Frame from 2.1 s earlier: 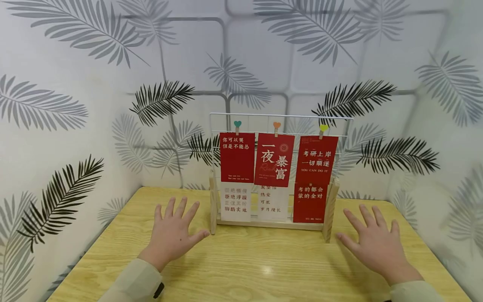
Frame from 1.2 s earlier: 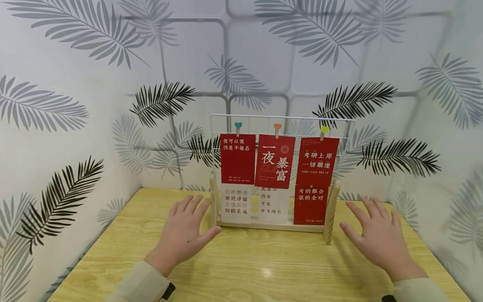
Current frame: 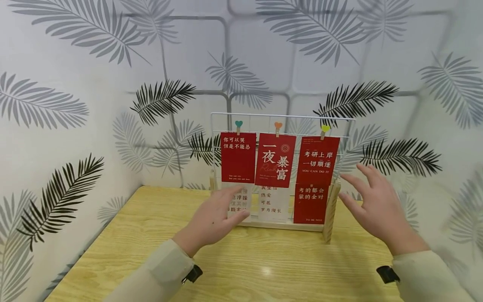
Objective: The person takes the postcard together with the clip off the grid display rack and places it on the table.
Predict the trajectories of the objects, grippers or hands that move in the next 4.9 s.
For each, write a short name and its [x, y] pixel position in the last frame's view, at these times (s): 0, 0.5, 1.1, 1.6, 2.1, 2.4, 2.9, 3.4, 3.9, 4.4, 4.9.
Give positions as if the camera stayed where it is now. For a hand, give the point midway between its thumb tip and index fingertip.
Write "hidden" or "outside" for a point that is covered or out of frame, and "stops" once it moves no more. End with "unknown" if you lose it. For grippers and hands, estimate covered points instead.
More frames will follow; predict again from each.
left hand: [248, 195] [260, 189] [276, 180] [288, 173] [297, 167] stops
right hand: [334, 182] [334, 169] [331, 150] [326, 138] [325, 128] [319, 129] stops

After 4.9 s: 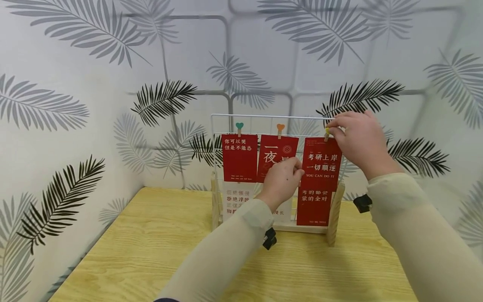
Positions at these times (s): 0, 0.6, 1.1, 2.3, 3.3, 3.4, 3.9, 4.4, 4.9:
red postcard reading 考研上岸 / YOU CAN DO IT: [321, 164] [321, 163] [320, 162] [320, 168] [318, 179] [318, 181] [317, 191] [316, 203] [315, 215]
yellow heart clip: [328, 133] [329, 133] [329, 129] [337, 134] [344, 152] [345, 155] [351, 166] [352, 183] [352, 197]
left hand: [300, 170] [299, 169] [297, 169] [297, 172] [296, 184] [296, 185] [294, 194] [295, 205] [294, 217]
right hand: [323, 129] [325, 130] [326, 128] [334, 131] [341, 148] [341, 150] [347, 161] [348, 178] [349, 190]

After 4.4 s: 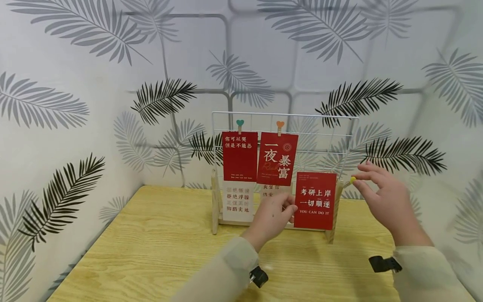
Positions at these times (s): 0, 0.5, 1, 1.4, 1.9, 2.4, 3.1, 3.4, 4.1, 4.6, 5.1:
red postcard reading 考研上岸 / YOU CAN DO IT: [315, 200] [314, 213] [315, 224] [313, 233] [313, 241] [310, 247] [310, 251] [311, 254] [312, 259] [314, 260] [317, 261]
yellow heart clip: [350, 181] [351, 195] [348, 207] [347, 215] [346, 221] [344, 229] [345, 238] [345, 240] [345, 246] stops
left hand: [294, 203] [293, 214] [295, 225] [294, 231] [293, 238] [293, 242] [293, 246] [293, 247] [294, 248] [295, 249] [295, 244]
right hand: [346, 176] [347, 188] [344, 199] [343, 206] [340, 213] [339, 220] [340, 227] [339, 230] [340, 235] [339, 235] [338, 231]

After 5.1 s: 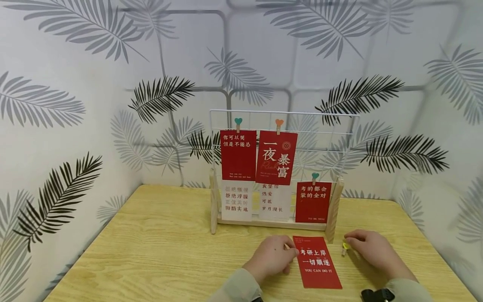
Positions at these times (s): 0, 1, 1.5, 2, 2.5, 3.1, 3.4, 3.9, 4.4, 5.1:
left hand: [295, 244] [289, 228] [288, 223] [286, 219] [281, 211] [275, 204] [270, 201] [264, 191] [262, 183] [258, 176]
right hand: [338, 230] [335, 220] [333, 219] [330, 215] [328, 212] [324, 207] [320, 202] [314, 194] [311, 175] [298, 146]

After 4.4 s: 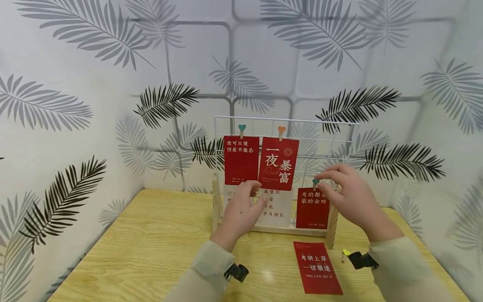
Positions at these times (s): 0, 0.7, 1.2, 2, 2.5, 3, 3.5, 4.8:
left hand: [264, 187] [260, 181] [259, 177] [262, 168] stops
right hand: [312, 180] [300, 152] [288, 136] [280, 132] stops

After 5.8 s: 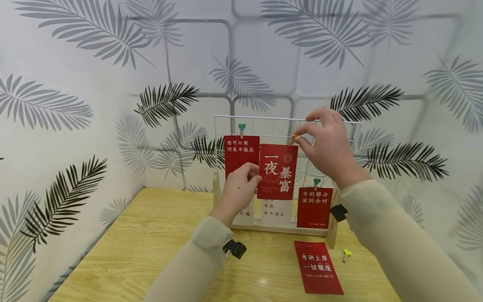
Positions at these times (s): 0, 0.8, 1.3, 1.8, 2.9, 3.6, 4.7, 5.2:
red postcard reading 一夜暴富: [278, 172] [277, 189] [275, 201] [274, 213] [274, 240] [276, 249] [279, 258] [278, 262]
orange heart clip: [293, 140] [305, 159] [310, 172] [319, 189] [339, 229] [343, 240] [352, 255] [353, 256]
left hand: [261, 172] [260, 188] [260, 200] [259, 209] [261, 232] [262, 241] [264, 248] [264, 248]
right hand: [293, 138] [304, 156] [309, 168] [318, 183] [334, 219] [337, 229] [346, 241] [346, 243]

